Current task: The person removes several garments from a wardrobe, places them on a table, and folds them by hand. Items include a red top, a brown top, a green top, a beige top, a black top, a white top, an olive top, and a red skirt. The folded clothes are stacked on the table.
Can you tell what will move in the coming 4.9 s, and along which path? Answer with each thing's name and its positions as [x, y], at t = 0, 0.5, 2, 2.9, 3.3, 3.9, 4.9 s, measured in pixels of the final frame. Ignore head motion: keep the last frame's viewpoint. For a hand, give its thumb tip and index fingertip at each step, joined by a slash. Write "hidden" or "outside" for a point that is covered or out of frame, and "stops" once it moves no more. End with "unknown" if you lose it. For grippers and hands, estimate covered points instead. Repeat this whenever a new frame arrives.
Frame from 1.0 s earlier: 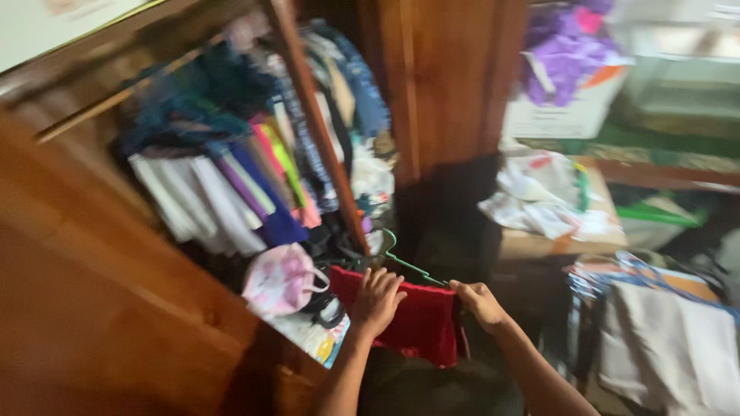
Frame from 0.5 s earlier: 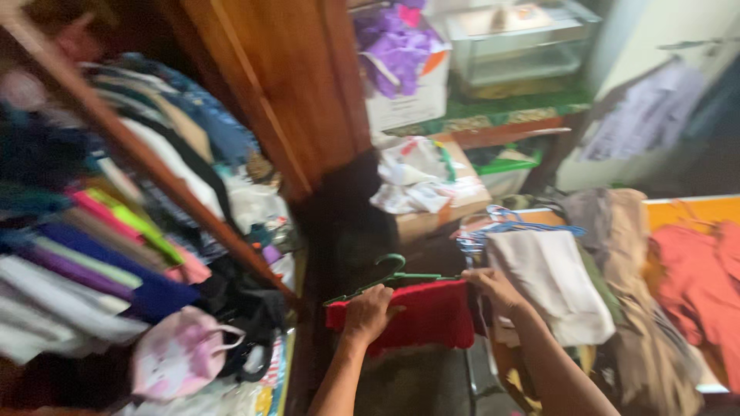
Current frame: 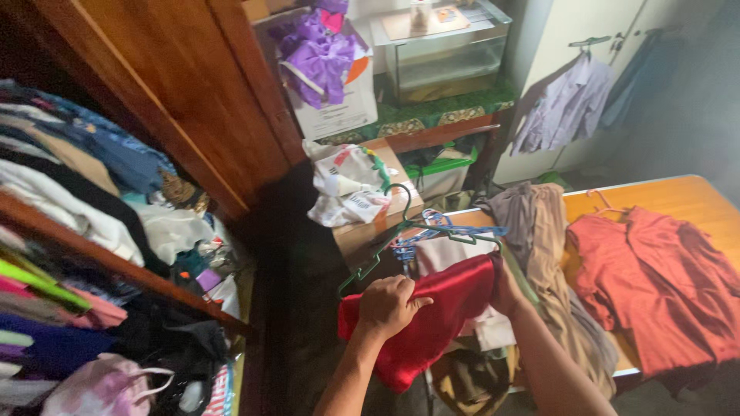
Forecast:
red satin garment on green hanger: [425, 314] [486, 287] [482, 247] [485, 253] stops
left hand: [433, 302]/[408, 294] [505, 264]/[475, 256] [464, 215]/[455, 211] [481, 233]/[461, 205] [480, 231]/[458, 207] [451, 269]/[434, 240] [364, 379]/[331, 351]
right hand: [500, 252]/[475, 256] [517, 263]/[498, 262] [538, 249]/[541, 239] [464, 268]/[478, 235] [465, 270]/[477, 235] [455, 277]/[458, 240] [362, 383]/[339, 351]

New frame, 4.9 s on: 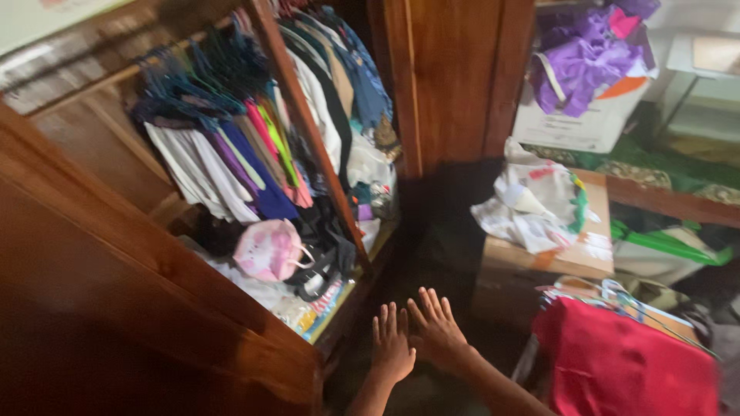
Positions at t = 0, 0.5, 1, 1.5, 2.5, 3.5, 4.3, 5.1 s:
white garment on blue hanger: [194, 171] [194, 171] [194, 171] [194, 171] [194, 171] [206, 166] [250, 221] [301, 268]
left hand: [413, 348]/[401, 309] [350, 316]/[333, 283] [314, 285]/[288, 256] [299, 228]/[262, 212] [279, 201]/[244, 190] [273, 201]/[240, 191] [285, 224]/[263, 213] [327, 266]/[313, 245]
right hand: [411, 347]/[408, 311] [346, 309]/[338, 290] [305, 265]/[297, 254] [268, 187]/[268, 178] [245, 149]/[248, 141] [223, 135]/[213, 145] [331, 192]/[334, 208] [394, 252]/[401, 275]

